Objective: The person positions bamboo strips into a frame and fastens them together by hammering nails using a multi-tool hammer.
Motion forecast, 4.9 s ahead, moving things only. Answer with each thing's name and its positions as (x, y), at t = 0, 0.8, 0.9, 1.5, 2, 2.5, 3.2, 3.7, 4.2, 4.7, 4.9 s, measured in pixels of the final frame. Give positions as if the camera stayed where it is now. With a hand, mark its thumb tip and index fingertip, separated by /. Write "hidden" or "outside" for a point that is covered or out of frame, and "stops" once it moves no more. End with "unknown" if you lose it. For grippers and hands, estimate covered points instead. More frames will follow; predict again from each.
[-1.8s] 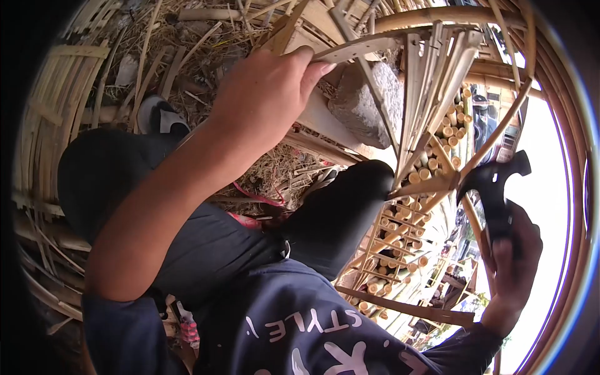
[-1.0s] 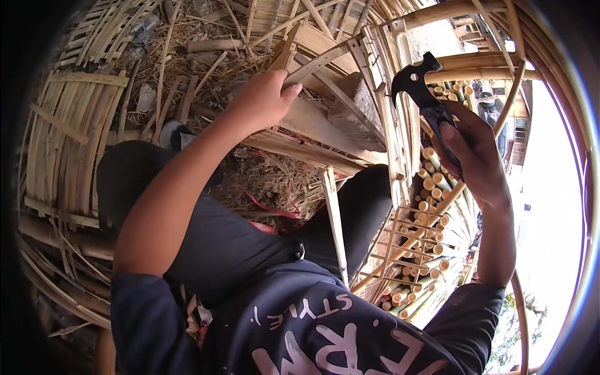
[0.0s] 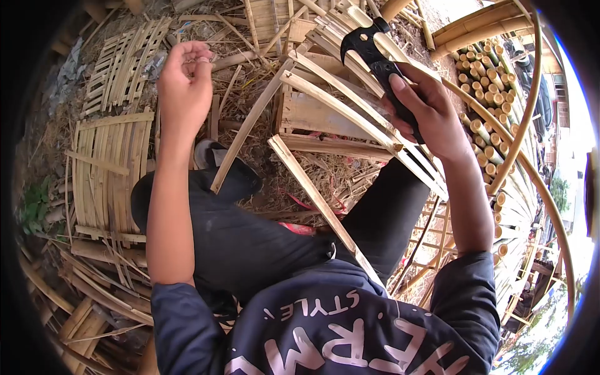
black multi-tool hammer: (382, 71) (473, 243) (462, 245) (447, 236) (434, 229) (433, 224) (433, 223) (434, 224) (440, 219) (436, 218) (434, 220)
slatted bamboo frame: (361, 108) (407, 141) (408, 139) (434, 153) (423, 148) stops
left hand: (203, 58)/(207, 46) (383, 230)/(380, 219) (377, 230)/(375, 221) (423, 199)/(433, 187) (427, 186)/(426, 176) (426, 189)/(425, 178) (424, 195)/(421, 184) stops
right hand: (391, 79)/(383, 90) (470, 241)/(466, 246) (462, 242)/(457, 244) (445, 233)/(442, 234) (440, 227)/(430, 220) (439, 222)/(433, 220) (434, 222)/(427, 216) (434, 222)/(429, 220) (435, 218)/(432, 218) (431, 216)/(428, 217) (430, 217)/(425, 218)

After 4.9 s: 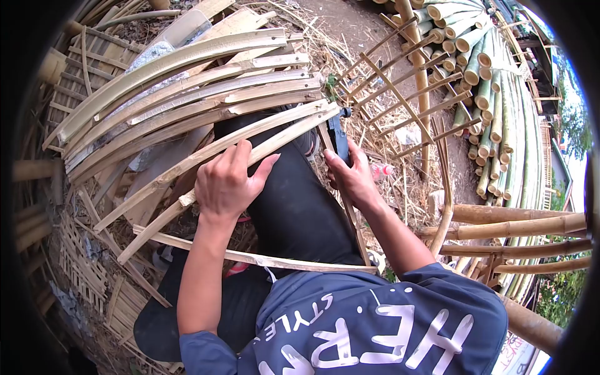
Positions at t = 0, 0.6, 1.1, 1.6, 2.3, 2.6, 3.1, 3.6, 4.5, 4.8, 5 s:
black multi-tool hammer: (339, 142) (357, 141) (357, 151) (360, 149) (355, 139) (355, 132) (356, 140) (349, 140) (350, 139) (357, 135) (359, 138)
slatted bamboo frame: (204, 118) (198, 123) (200, 122) (203, 115) (203, 114) (204, 112) (207, 111) (192, 125) (199, 121) stops
left hand: (273, 157)/(247, 152) (268, 153)/(248, 150) (266, 154)/(247, 152) (258, 148)/(242, 136) (258, 144)/(242, 135) (261, 141)/(241, 141) (236, 146)/(211, 161) (230, 143)/(211, 158) (238, 143)/(226, 162) (235, 139)/(224, 158) (232, 135)/(222, 155)
right hand: (324, 152)/(329, 148) (352, 144)/(349, 146) (361, 155)/(349, 146) (367, 146)/(351, 141) (364, 136)/(347, 138) (364, 131)/(341, 128) (365, 139)/(343, 134) (358, 139)/(337, 135) (358, 134)/(337, 133) (368, 134)/(341, 128) (368, 137)/(342, 131)

